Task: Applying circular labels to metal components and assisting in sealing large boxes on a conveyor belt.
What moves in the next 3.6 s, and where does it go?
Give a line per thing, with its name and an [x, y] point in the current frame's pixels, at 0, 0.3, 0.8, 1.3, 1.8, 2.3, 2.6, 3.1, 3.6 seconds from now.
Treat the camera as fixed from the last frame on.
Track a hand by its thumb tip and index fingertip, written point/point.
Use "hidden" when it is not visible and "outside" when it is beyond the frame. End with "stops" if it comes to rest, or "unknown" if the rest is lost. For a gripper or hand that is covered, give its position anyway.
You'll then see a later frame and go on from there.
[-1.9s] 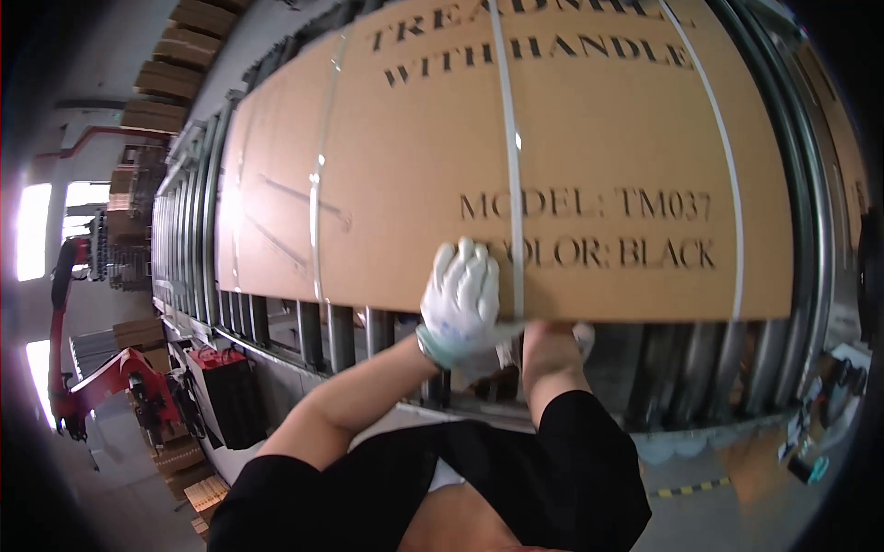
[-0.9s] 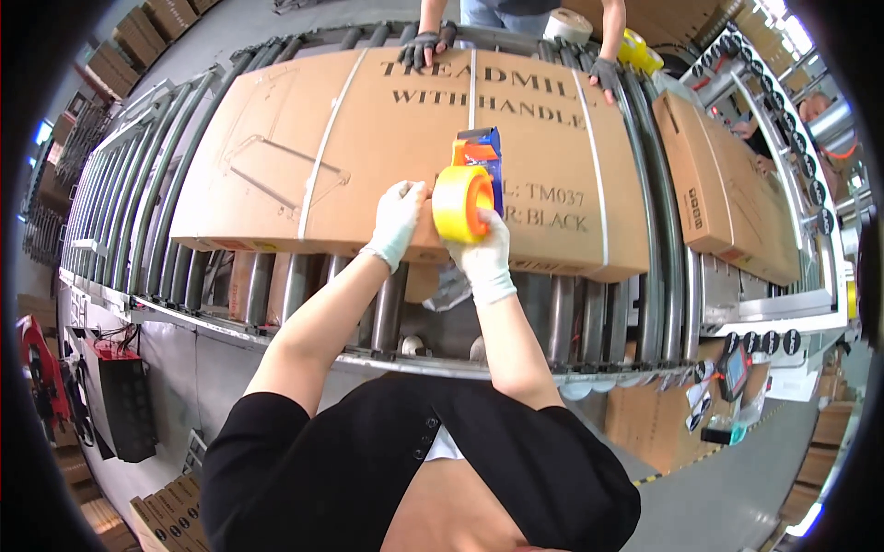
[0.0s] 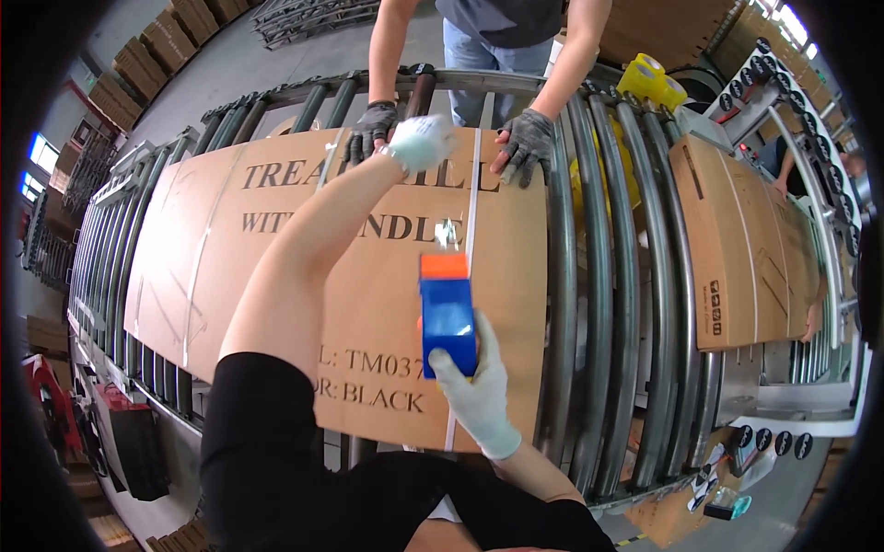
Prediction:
large cardboard treadmill box: [325, 283] [325, 283] [325, 283] [325, 283] [325, 283] [325, 283] [325, 283] [305, 270] [269, 285]
blue and orange tape dispenser: [446, 310] [473, 227] [409, 493] [391, 493] hidden hidden hidden hidden hidden
round black label: hidden hidden hidden [396, 478] [396, 478] [396, 478] [396, 478] [383, 476] [425, 411]
left hand: [452, 145]/[447, 143] [464, 117]/[451, 108] [426, 255]/[404, 223] [440, 354]/[412, 304] [435, 357]/[417, 311] [429, 350]/[409, 306] [427, 354]/[416, 315] [496, 405]/[500, 391] [400, 384]/[418, 372]
right hand: [438, 348]/[475, 313] [461, 240]/[487, 225] [445, 430]/[462, 400] [429, 452]/[444, 427] [384, 435]/[392, 423] [386, 451]/[395, 449] [396, 466]/[397, 469] [389, 468]/[390, 445] [434, 400]/[445, 378]

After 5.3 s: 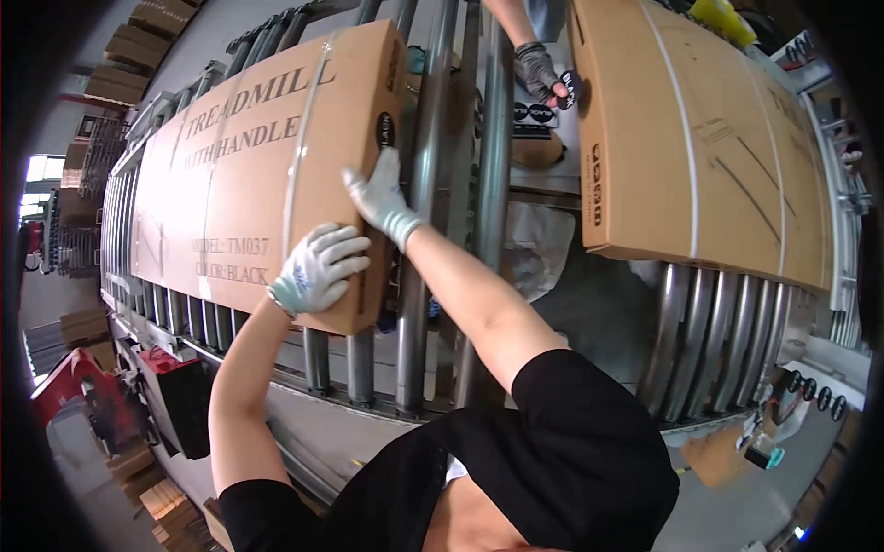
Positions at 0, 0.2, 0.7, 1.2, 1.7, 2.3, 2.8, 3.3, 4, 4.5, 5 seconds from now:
large cardboard treadmill box: [249, 186] [242, 175] [143, 217] stops
left hand: [345, 281]/[364, 260] [317, 269]/[327, 247] [490, 326]/[452, 293] [485, 321]/[446, 290] [484, 325]/[447, 298] [485, 324]/[446, 298] [564, 281]/[584, 247] [647, 254]/[664, 257] [635, 256]/[663, 261] [628, 256]/[655, 267] [629, 253]/[661, 261]
right hand: [345, 170]/[390, 151] [335, 298]/[338, 246] [634, 367]/[669, 355] [632, 363]/[659, 357] [632, 363]/[658, 357] [633, 363]/[658, 356] [631, 372]/[656, 367] [627, 371]/[659, 363] [577, 237]/[572, 232] [598, 210]/[582, 202] [611, 264]/[600, 259]

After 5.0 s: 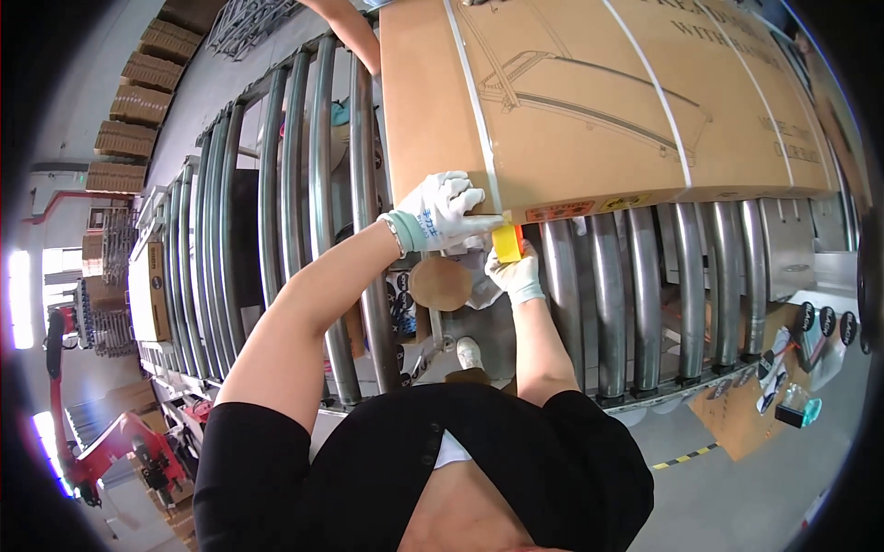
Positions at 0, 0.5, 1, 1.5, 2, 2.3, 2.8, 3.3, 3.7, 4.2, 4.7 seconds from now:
blue and orange tape dispenser: [507, 243] [468, 433] [417, 185] [342, 325] [323, 308] [375, 242] [371, 307] [356, 272] [409, 158] [402, 137] [296, 406]
left hand: [471, 226]/[504, 222] [469, 219]/[487, 212] [337, 194]/[361, 196] [308, 229]/[337, 232] [345, 129]/[353, 148] [312, 164]/[347, 191] [318, 260]/[334, 263] [338, 156]/[342, 162] [376, 8]/[383, 10] [357, 50]/[351, 53] [376, 203]/[349, 179]
right hand: [523, 239]/[505, 238] [558, 364]/[529, 363] [444, 198]/[432, 178] [405, 356]/[412, 274] [386, 323]/[411, 256] [404, 277]/[407, 201] [411, 323]/[402, 257] [384, 320]/[404, 294] [361, 165]/[384, 165] [375, 152]/[379, 155] [421, 397]/[429, 387]

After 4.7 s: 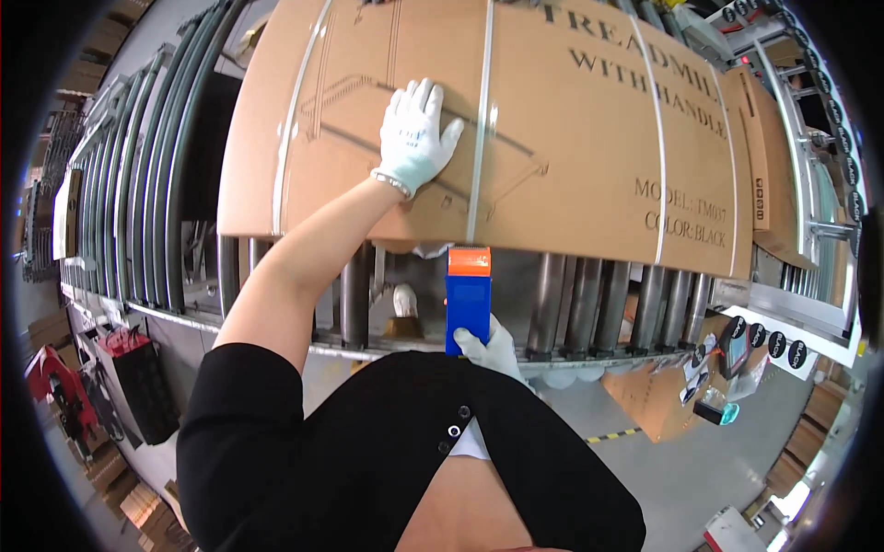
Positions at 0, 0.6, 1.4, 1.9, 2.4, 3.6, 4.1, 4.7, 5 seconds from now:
large cardboard treadmill box: [504, 131] [504, 131] [504, 131] [504, 131] [502, 109] [517, 126] [509, 124] stops
blue and orange tape dispenser: [468, 299] hidden hidden outside outside outside outside [550, 75] [575, 159]
left hand: [452, 122]/[432, 89] [440, 130]/[424, 95] [436, 128]/[423, 91] [429, 130]/[414, 99] [395, 124]/[387, 95] [584, 224]/[575, 186] [592, 266]/[582, 214] [594, 269]/[597, 230] [602, 278]/[591, 236]
right hand: [456, 328]/[457, 320] [434, 239]/[436, 223] [466, 200]/[463, 201] [481, 209]/[471, 212] [639, 271]/[616, 254] [656, 238]/[628, 240] [614, 270]/[601, 274] [518, 235]/[514, 228] [511, 252]/[498, 243]

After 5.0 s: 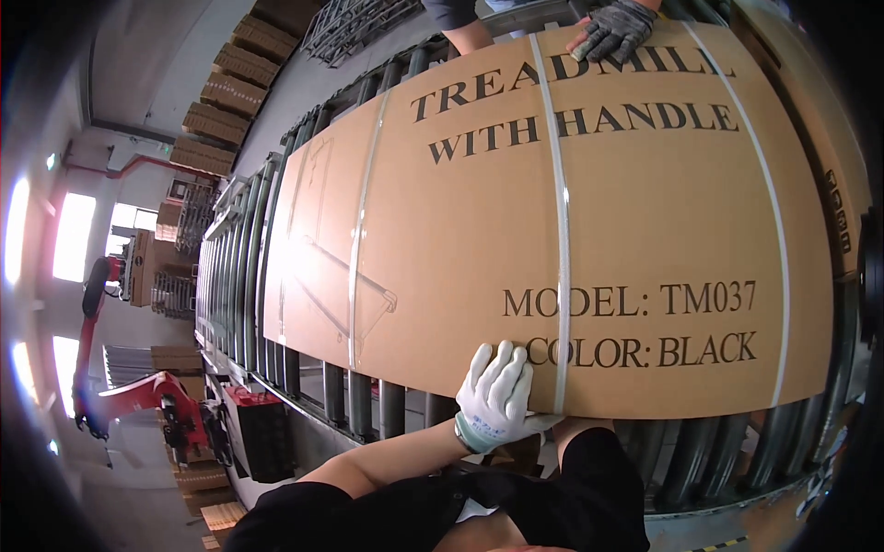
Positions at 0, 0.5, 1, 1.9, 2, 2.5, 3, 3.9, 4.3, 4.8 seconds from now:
large cardboard treadmill box: [511, 221] [511, 221] [511, 221] [511, 221] [511, 221] [511, 221] [511, 221] [511, 221] [511, 221] [395, 297]
blue and orange tape dispenser: [456, 274] [556, 423] outside [396, 402] [389, 392] [517, 145] [397, 253] hidden hidden hidden
left hand: [562, 414]/[527, 365] [562, 403]/[534, 361] [520, 385]/[513, 376] [447, 276]/[458, 269] [488, 190]/[470, 199] [514, 42]/[512, 40] [474, 105]/[449, 95] [496, 300]/[475, 253] [476, 300]/[462, 255] [474, 281]/[461, 245]
right hand: [548, 360]/[540, 349] [577, 385]/[566, 373] [554, 515]/[530, 505] [445, 420]/[489, 336] [468, 401]/[515, 332] [492, 152]/[517, 133] [503, 286]/[529, 265] [518, 327]/[522, 310] [511, 331]/[517, 317] [568, 406]/[579, 393]

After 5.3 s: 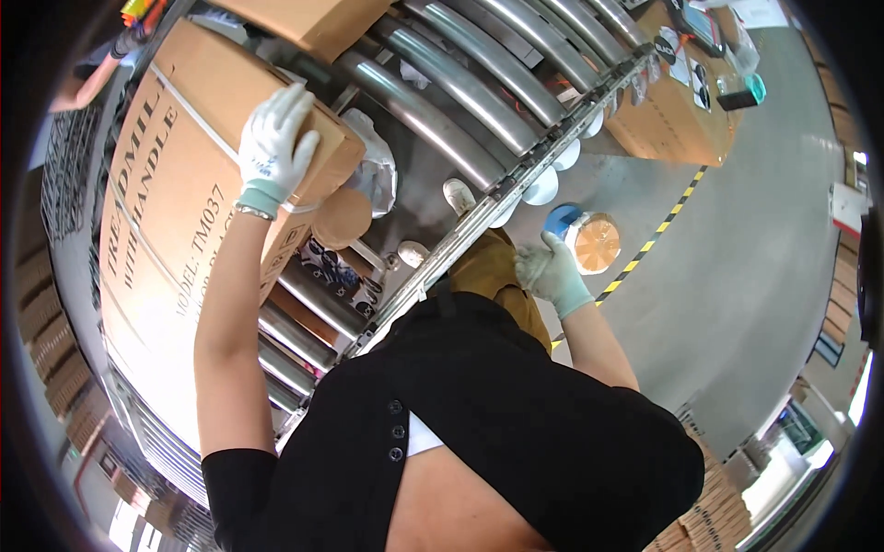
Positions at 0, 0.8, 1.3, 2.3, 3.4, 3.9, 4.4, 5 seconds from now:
large cardboard treadmill box: [186, 221] [174, 225] [152, 248] [141, 229] [146, 360] [135, 409] stops
round black label: hidden [592, 194] [262, 126] [179, 156] hidden [121, 369] stops
left hand: [302, 130]/[298, 96] [259, 180]/[264, 145] [251, 220]/[244, 185] [242, 266]/[236, 234] [199, 336]/[201, 342] [283, 280]/[262, 284] [293, 278]/[268, 284] [240, 189]/[231, 162]
right hand: [538, 228]/[512, 244] [524, 217]/[515, 222] [342, 157]/[346, 159] [191, 162]/[210, 145] [312, 251]/[305, 238] [404, 164]/[414, 120] [400, 173]/[413, 129] [398, 175]/[412, 132]

